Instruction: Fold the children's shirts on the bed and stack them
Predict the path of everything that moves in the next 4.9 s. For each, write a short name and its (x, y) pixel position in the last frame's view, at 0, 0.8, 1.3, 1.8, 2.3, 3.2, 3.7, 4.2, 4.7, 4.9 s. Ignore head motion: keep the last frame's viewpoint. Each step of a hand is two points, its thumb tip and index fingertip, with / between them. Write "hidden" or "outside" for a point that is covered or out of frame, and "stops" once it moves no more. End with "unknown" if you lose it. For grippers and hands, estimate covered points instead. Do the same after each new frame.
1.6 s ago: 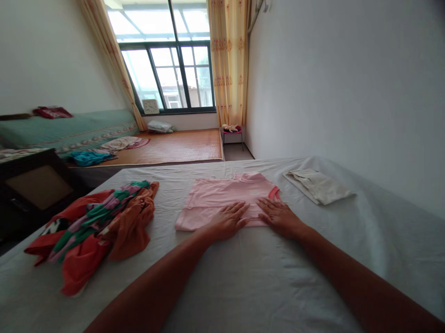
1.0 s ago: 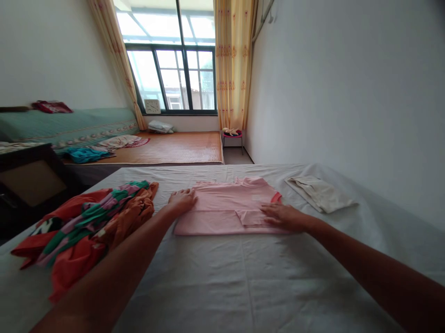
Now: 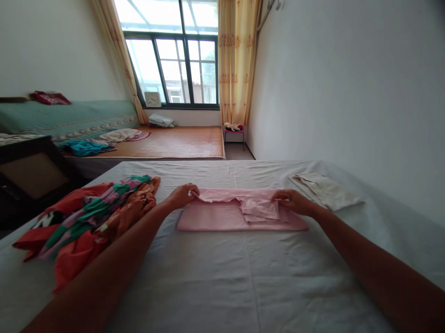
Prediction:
left hand: (194, 196)/(198, 196) (196, 201)/(206, 200) (252, 210)/(252, 202) (243, 204)/(244, 204) (241, 199)/(244, 194) (246, 201)/(243, 202) (236, 198)/(235, 199) (257, 215)/(259, 204) (213, 199)/(216, 199) (193, 208)/(199, 206)

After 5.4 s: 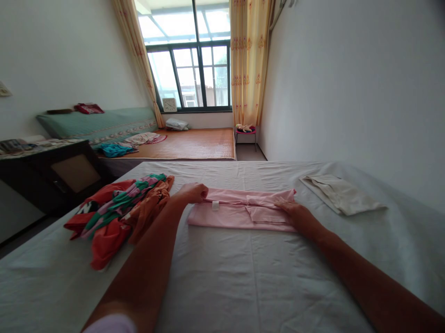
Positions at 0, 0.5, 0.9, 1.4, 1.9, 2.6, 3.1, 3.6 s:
pink children's shirt: (243, 209) (243, 209) (247, 209) (255, 208) (250, 209) (256, 208) (250, 208) (252, 210)
left hand: (199, 200)/(203, 199) (205, 195)/(205, 192) (207, 201)/(196, 202) (218, 189)/(216, 187) (206, 196)/(206, 188) (248, 202)/(253, 195) (223, 202)/(229, 198) unknown
right hand: (286, 211)/(272, 204) (275, 215)/(267, 201) (292, 200)/(283, 200) (310, 192)/(301, 195) (275, 223)/(266, 209) (278, 219)/(270, 205) (284, 212)/(279, 201) (312, 192)/(302, 192)

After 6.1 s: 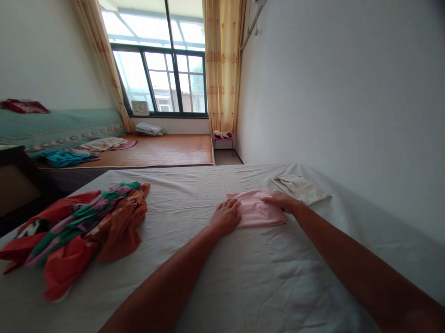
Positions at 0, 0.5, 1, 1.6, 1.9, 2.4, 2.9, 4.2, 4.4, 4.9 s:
pink children's shirt: (256, 209) (266, 176) (303, 186) (319, 194) stops
orange children's shirt: (123, 225) (123, 225) (123, 225) (123, 225) (124, 230) (218, 209) (233, 203) (222, 209) (225, 224) (235, 215)
left hand: (239, 214)/(242, 204) (233, 205)/(233, 197) (235, 211)/(237, 204) (188, 222)/(194, 219) (133, 221)/(130, 219) (215, 186)/(216, 191) (206, 207)/(207, 198) (164, 171)/(164, 168) (202, 232)/(199, 232) (183, 221)/(183, 221)
right hand: (259, 200)/(262, 202) (276, 173)/(276, 170) (311, 193)/(310, 200) (238, 222)/(245, 226) (235, 224)/(240, 228) (248, 196)/(244, 191) unknown

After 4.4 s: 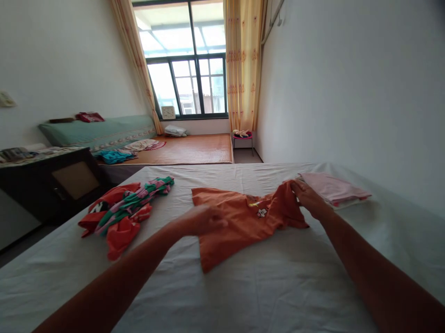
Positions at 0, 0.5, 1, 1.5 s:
orange children's shirt: (242, 218) (252, 209) (247, 181) (249, 184)
left hand: (220, 222)/(217, 222) (204, 210)/(203, 210) (202, 147)/(200, 150) (195, 189)/(197, 187)
right hand: (289, 183)/(285, 186) (299, 189)/(294, 176) unknown

